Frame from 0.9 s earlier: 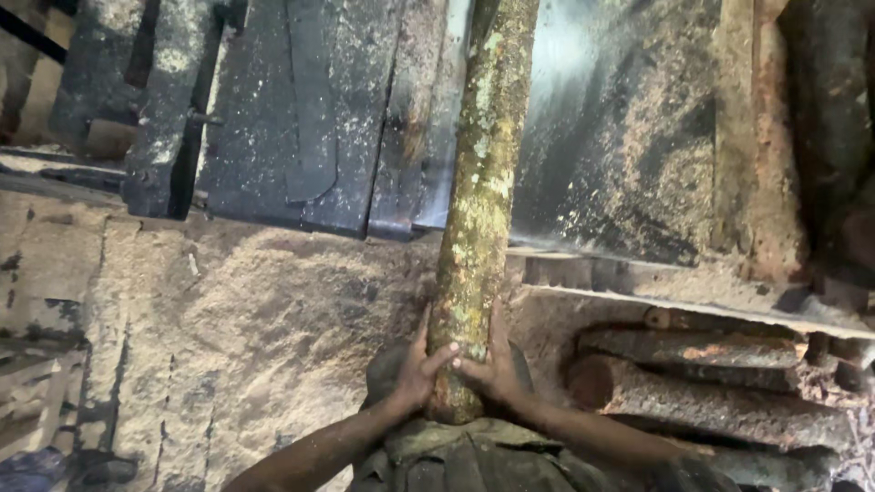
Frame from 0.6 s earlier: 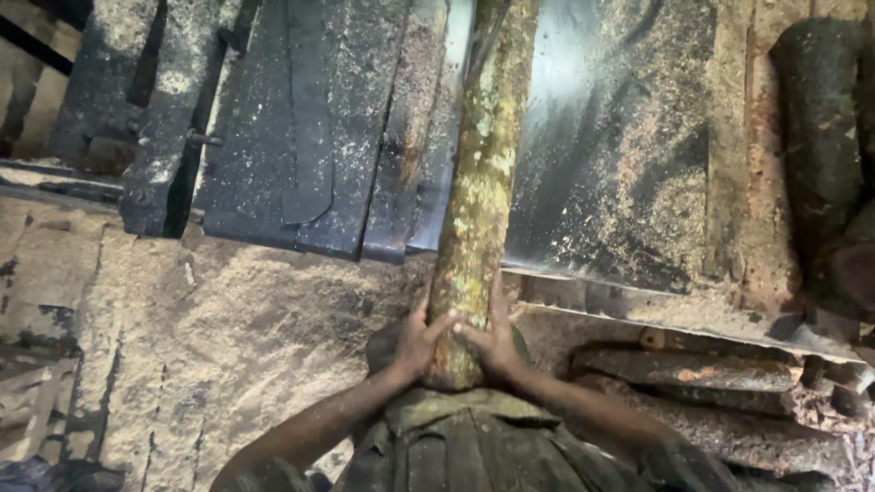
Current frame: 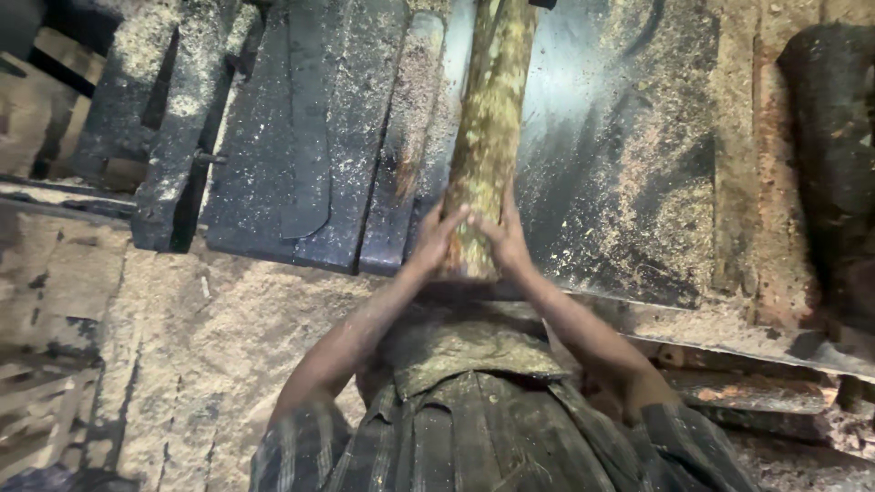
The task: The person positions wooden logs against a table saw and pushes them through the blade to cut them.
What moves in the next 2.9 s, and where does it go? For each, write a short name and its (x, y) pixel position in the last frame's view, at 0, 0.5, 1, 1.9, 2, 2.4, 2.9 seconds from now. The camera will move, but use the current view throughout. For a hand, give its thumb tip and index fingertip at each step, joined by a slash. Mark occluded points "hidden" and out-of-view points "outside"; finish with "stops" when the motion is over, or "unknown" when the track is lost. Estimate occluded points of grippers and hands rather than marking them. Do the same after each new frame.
mossy wooden log: (491, 116) (497, 84) (504, 41) (541, 158) (521, 190) (449, 301) (432, 279)
left hand: (466, 209)/(458, 200) (452, 127)/(449, 123) (403, 196)/(388, 171) (435, 253)/(403, 231) (466, 311)/(443, 276) outside/(412, 459) outside/(385, 419)
right hand: (475, 219)/(509, 179) (520, 115)/(519, 106) (559, 158)/(566, 153) (508, 202)/(554, 157) (487, 248)/(539, 204) (405, 429)/(458, 362) (392, 406)/(446, 341)

